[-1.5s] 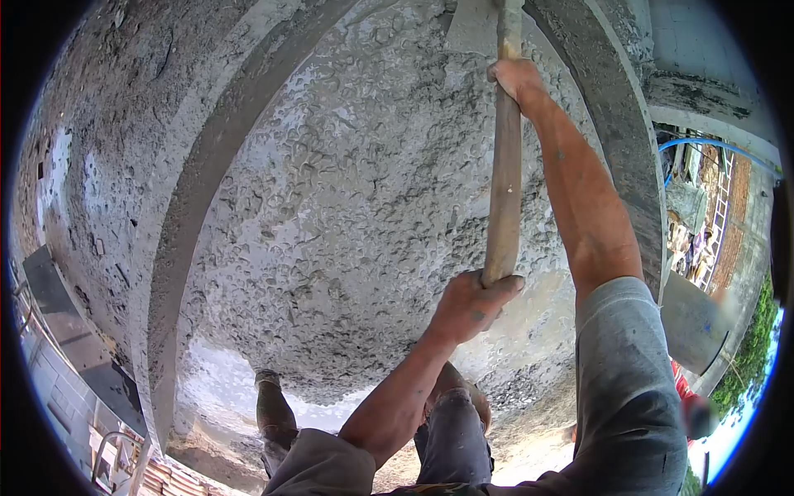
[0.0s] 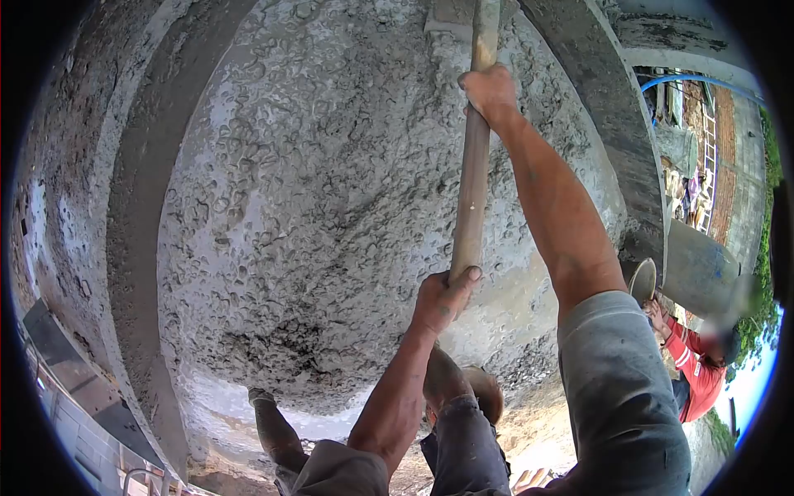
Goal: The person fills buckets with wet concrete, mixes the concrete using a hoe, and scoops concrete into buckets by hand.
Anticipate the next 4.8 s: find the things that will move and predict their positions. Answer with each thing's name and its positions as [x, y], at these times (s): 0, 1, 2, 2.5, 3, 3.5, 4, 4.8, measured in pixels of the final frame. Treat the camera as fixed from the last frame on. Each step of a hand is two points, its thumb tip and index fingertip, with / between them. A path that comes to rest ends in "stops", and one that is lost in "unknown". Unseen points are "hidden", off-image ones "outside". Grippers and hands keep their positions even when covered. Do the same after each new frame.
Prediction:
hoe with wooden handle: [478, 130] [310, 431] [273, 308] [320, 463] [222, 200] [256, 390] [343, 344] [276, 462]
left hand: [484, 272]/[475, 296] outside [282, 486]/[295, 489] outside [244, 408]/[250, 404] outside outside outside
right hand: [468, 74]/[486, 70] [289, 436]/[300, 428] [275, 242]/[305, 230] [313, 438]/[318, 429] [235, 125]/[259, 122] [243, 358]/[266, 348] [327, 323]/[336, 315] [274, 436]/[286, 429]

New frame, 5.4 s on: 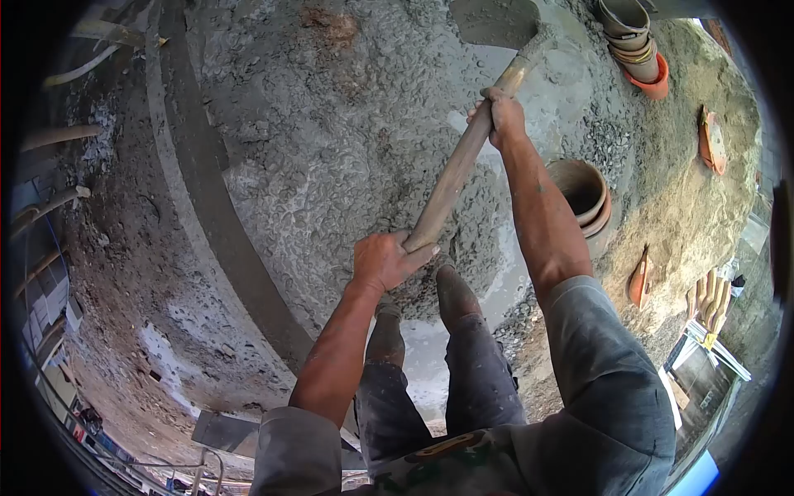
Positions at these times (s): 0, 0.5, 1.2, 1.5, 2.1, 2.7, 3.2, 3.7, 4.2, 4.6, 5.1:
hoe with wooden handle: [478, 130] [407, 300] [484, 153] [444, 220] [474, 177] [500, 93] [417, 223] [432, 218] [440, 93] [411, 212] [391, 323]
left hand: [436, 262]/[408, 258] [394, 442]/[370, 437] [484, 225]/[460, 221] [439, 334]/[414, 327] [443, 334]/[425, 324] [524, 167]/[517, 178] [415, 350]/[409, 360] [416, 371]/[393, 371] [454, 151]/[438, 153] [413, 332]/[393, 328] [371, 468]/[359, 455]
right hand: [481, 98]/[481, 100] [402, 296]/[410, 295] [496, 120]/[496, 128] [456, 198]/[459, 206] [483, 170]/[490, 168] [489, 60]/[494, 65] [410, 212]/[427, 207] [419, 217]/[427, 204] [433, 69]/[450, 69] [402, 228]/[419, 222] [385, 305]/[386, 304]

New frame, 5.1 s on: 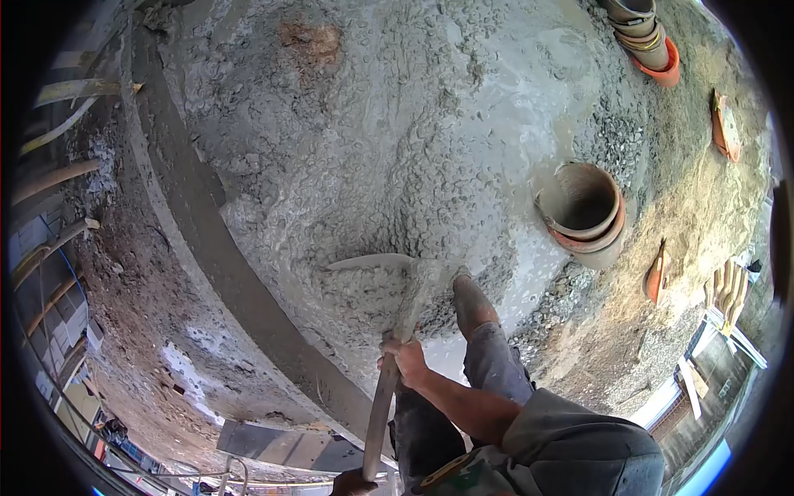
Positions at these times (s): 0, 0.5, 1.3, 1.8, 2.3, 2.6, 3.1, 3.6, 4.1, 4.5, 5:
hoe with wooden handle: [397, 347] [500, 130] [389, 351] [377, 275] [222, 201] [198, 118] [206, 75] stops
cement-stained orange bucket with thin wire handle: [581, 203] [581, 203] [581, 203] [581, 203] [581, 203] [581, 203] [581, 203] [581, 203] [583, 203] [563, 204] [512, 195]
left hand: [379, 483]/[369, 470] [467, 233]/[452, 226] [344, 479]/[335, 465] outside/[321, 489] [209, 488]/[216, 483] [69, 219]/[69, 206] [104, 215]/[84, 188] [263, 401]/[262, 396] [373, 384]/[362, 378] [562, 268]/[545, 260] [481, 211]/[419, 199]
right hand: [386, 340]/[387, 338] [513, 75]/[511, 78] [385, 339]/[389, 338] [367, 350]/[376, 328] [570, 415]/[572, 404] [573, 450]/[574, 447] [608, 435]/[608, 429] [556, 437]/[550, 439] [638, 244]/[638, 237] [612, 207]/[616, 200] [611, 216]/[606, 210]

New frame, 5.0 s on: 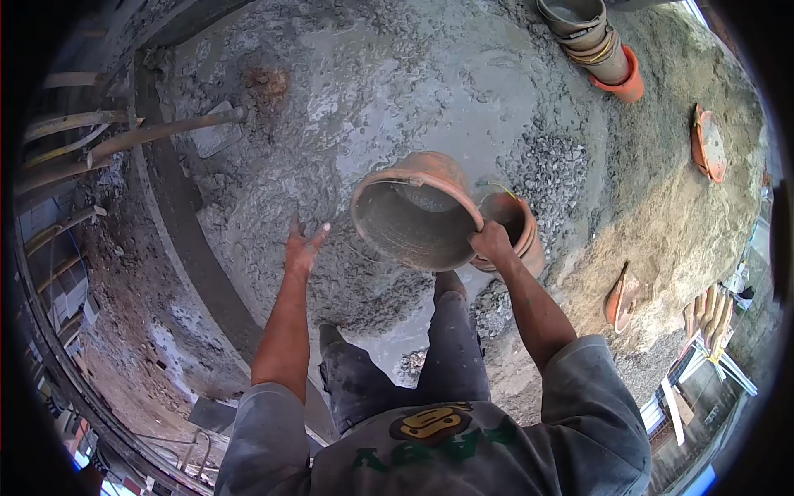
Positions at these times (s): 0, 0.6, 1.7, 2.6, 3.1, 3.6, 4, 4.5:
cement-stained orange bucket with thin wire handle: [418, 213] [480, 104] [318, 259] [211, 319] hidden hidden hidden hidden
orange bucket with yellow-green handle: [511, 233] [511, 233] [511, 233] [511, 233] [511, 233] [511, 233] [501, 234] [501, 265]
left hand: [328, 226]/[297, 217] [437, 160]/[442, 174] [316, 297]/[312, 291] [120, 447]/[127, 423] unknown
right hand: [477, 234]/[476, 227] [487, 141]/[494, 110] [333, 272]/[335, 271] [207, 389]/[216, 380] unknown

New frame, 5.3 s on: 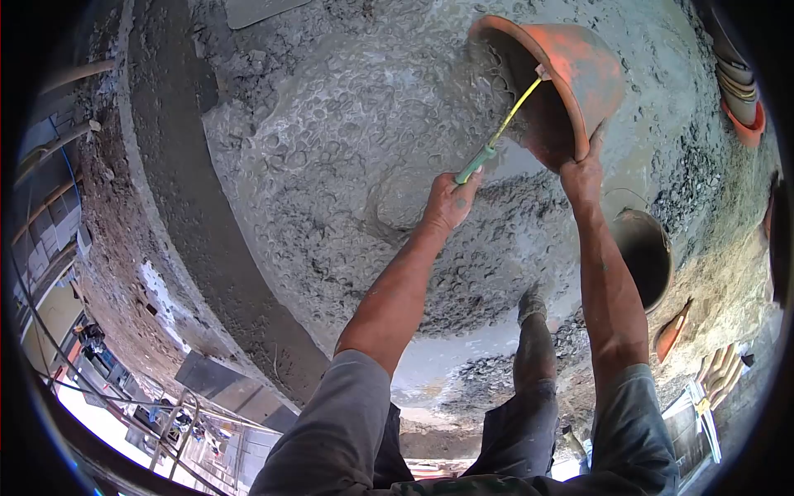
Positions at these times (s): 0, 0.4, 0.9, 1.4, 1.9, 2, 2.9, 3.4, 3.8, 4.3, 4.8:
orange bucket with yellow-green handle: [552, 89] [418, 164] [331, 238] [335, 247] hidden hidden hidden hidden hidden hidden hidden
cement-coated pale orange bucket with wire handle: [639, 258] [639, 258] [639, 258] [639, 258] [639, 258] [639, 258] [639, 258] [617, 265] [561, 255] [657, 155] [555, 222]
left hand: [476, 170]/[472, 192] [333, 310]/[341, 321] [320, 358]/[326, 356] [217, 392]/[251, 406] unknown
right hand: [566, 156]/[605, 126] [405, 249]/[427, 202] [383, 247]/[389, 234] [421, 297]/[416, 300] unknown

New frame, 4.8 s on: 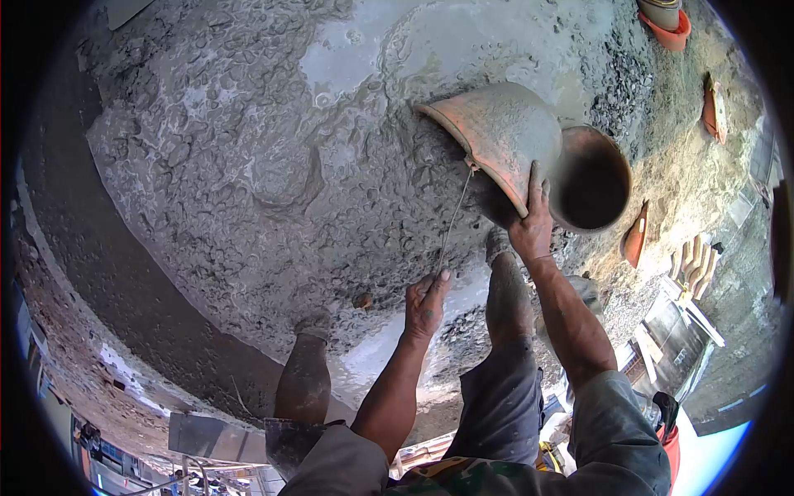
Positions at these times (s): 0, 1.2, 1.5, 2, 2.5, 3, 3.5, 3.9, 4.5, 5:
cement-coated pale orange bucket with wire handle: [496, 143] [312, 240] outside hidden hidden hidden hidden hidden hidden hidden
orange bucket with twisted wire handle: [588, 179] [588, 179] [588, 179] [588, 179] [588, 179] [576, 186] [599, 155] [586, 130] [538, 94] [283, 149]
left hand: [441, 268]/[447, 286] outside/[314, 489] unknown
right hand: [521, 209]/[538, 164] [438, 261]/[428, 265] unknown

